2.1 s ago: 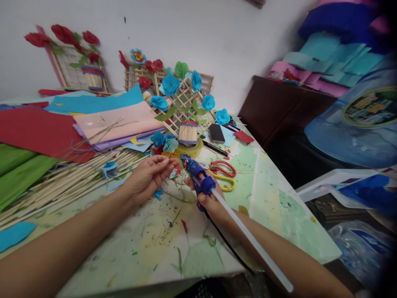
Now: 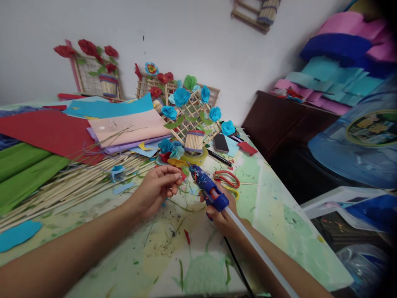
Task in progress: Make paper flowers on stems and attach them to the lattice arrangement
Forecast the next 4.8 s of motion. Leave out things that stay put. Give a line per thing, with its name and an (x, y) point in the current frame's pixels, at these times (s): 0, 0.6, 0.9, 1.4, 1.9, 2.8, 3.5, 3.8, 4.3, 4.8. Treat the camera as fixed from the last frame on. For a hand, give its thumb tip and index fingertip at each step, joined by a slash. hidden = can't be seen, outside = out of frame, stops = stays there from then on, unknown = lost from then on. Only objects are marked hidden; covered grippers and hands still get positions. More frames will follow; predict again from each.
right hand: (203, 205)/(203, 199) (203, 202)/(206, 200) (202, 205)/(206, 201) (207, 209)/(206, 203) stops

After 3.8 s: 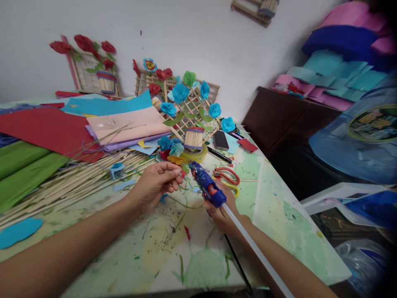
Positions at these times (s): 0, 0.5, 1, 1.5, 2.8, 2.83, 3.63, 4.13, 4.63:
blue hot glue gun: (207, 183) (207, 183) (207, 183) (213, 173) (199, 178) (199, 178) (196, 179) (197, 179) (212, 170)
thin stem with a green leaf: (181, 171) (181, 171) (181, 170) (187, 177) (185, 183) (185, 183) (183, 185) (183, 185) (192, 192)
left hand: (183, 171)/(180, 172) (183, 171)/(180, 172) (183, 170)/(180, 170) (188, 176)/(180, 180) (191, 182)/(187, 186) (191, 182)/(187, 186) (189, 187)/(186, 186) (188, 186)/(183, 185) (196, 190)/(191, 191)
right hand: (202, 201)/(207, 201) (204, 204)/(210, 202) (203, 203)/(208, 202) (208, 187)/(215, 177) (196, 192)/(203, 183) (196, 192)/(202, 183) (193, 194)/(199, 184) (193, 194)/(198, 183) (202, 181)/(213, 176)

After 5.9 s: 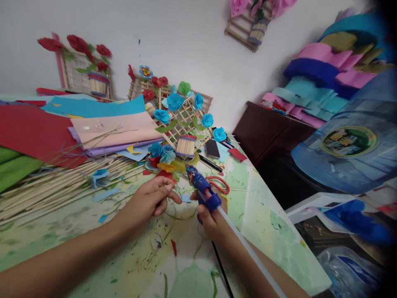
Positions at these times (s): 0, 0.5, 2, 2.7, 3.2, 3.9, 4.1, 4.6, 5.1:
blue hot glue gun: (203, 187) (206, 186) hidden (201, 190) (204, 188) (202, 189) (202, 189) (214, 172) (214, 179)
thin stem with a green leaf: (174, 186) (174, 186) (175, 185) (174, 185) (175, 184) (174, 183) (174, 183) (159, 166) (155, 161)
left hand: (177, 183)/(175, 188) (178, 183)/(174, 189) (178, 186)/(174, 189) (177, 185)/(174, 188) (175, 185)/(174, 188) (174, 184)/(174, 188) (175, 183)/(175, 187) (157, 166)/(156, 167) (152, 162)/(152, 161)

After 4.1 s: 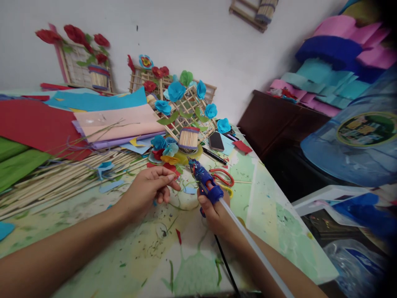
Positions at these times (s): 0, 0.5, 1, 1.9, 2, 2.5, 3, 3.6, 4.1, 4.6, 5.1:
blue hot glue gun: (205, 180) (217, 164) (218, 171) hidden hidden hidden hidden (231, 174) stops
thin stem with a green leaf: (176, 175) (161, 158) (157, 153) (172, 166) (175, 168) (183, 180) (170, 163) (181, 179) (179, 176) (181, 177) (183, 179)
thin green paper strip: (185, 209) (185, 209) (185, 209) (189, 197) (190, 196) (189, 197) (190, 196) (186, 202) (185, 201) (193, 194) (194, 193)
left hand: (178, 175)/(177, 179) (159, 158)/(158, 159) (154, 154)/(153, 153) (168, 165)/(166, 166) (172, 168)/(169, 170) (182, 181)/(180, 182) (164, 162)/(163, 162) (181, 179)/(179, 178) (179, 174)/(176, 175) (181, 176)/(179, 180) (183, 179)/(181, 183)
right hand: (198, 194)/(199, 199) (214, 174)/(221, 173) (215, 174)/(219, 173) (193, 166)/(194, 166) (203, 161)/(203, 164) (213, 158)/(214, 161) (214, 159)/(215, 160) (178, 183)/(177, 191) (180, 183)/(181, 187) (201, 164)/(199, 164) (201, 164)/(199, 162)

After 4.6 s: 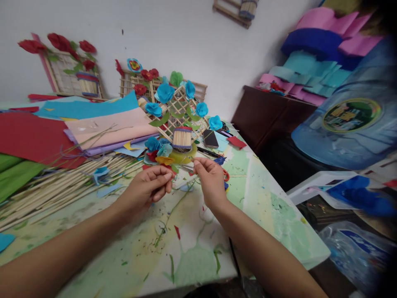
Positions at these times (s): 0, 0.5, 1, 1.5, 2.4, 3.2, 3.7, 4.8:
thin stem with a green leaf: (175, 175) (177, 176) (176, 176) (176, 178) (179, 182) (195, 165) (190, 164) (192, 153)
thin green paper strip: (187, 190) (188, 189) (187, 191) (188, 190) (189, 189) (197, 183) (192, 185) (195, 180)
left hand: (174, 174)/(173, 178) (176, 176)/(175, 180) (176, 176)/(175, 180) (176, 178)/(174, 182) (179, 181)/(176, 187) (193, 166)/(192, 162) (189, 167)/(192, 160) (195, 152)/(191, 150)
right hand: (194, 161)/(191, 162) (193, 161)/(191, 159) (192, 163)/(190, 160) (197, 162)/(193, 163) (196, 160)/(197, 170) (202, 156)/(201, 166) (191, 162)/(190, 163) (193, 153)/(193, 157)

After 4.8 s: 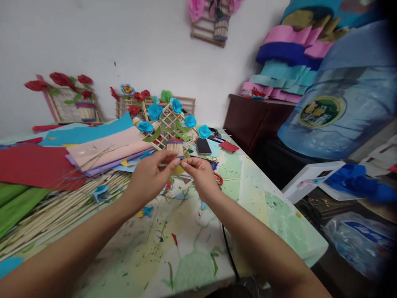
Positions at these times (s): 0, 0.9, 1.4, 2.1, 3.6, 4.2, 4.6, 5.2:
thin stem with a green leaf: (180, 161) (166, 144) (169, 143) (170, 149) (169, 147) (170, 146) (170, 146) (178, 143)
thin green paper strip: (185, 185) (173, 173) (179, 170) (175, 174) (174, 175) (173, 177) (173, 178) (181, 178)
left hand: (181, 161)/(179, 159) (168, 143)/(164, 149) (170, 143)/(166, 147) (173, 148)/(167, 149) (167, 145)/(162, 149) (172, 142)/(162, 147) (170, 144)/(160, 147) (178, 141)/(173, 148)
right hand: (180, 162)/(181, 165) (168, 149)/(165, 155) (181, 138)/(177, 140) (174, 152)/(175, 161) (171, 154)/(171, 165) (171, 153)/(171, 164) (171, 155)/(171, 164) (176, 151)/(172, 155)

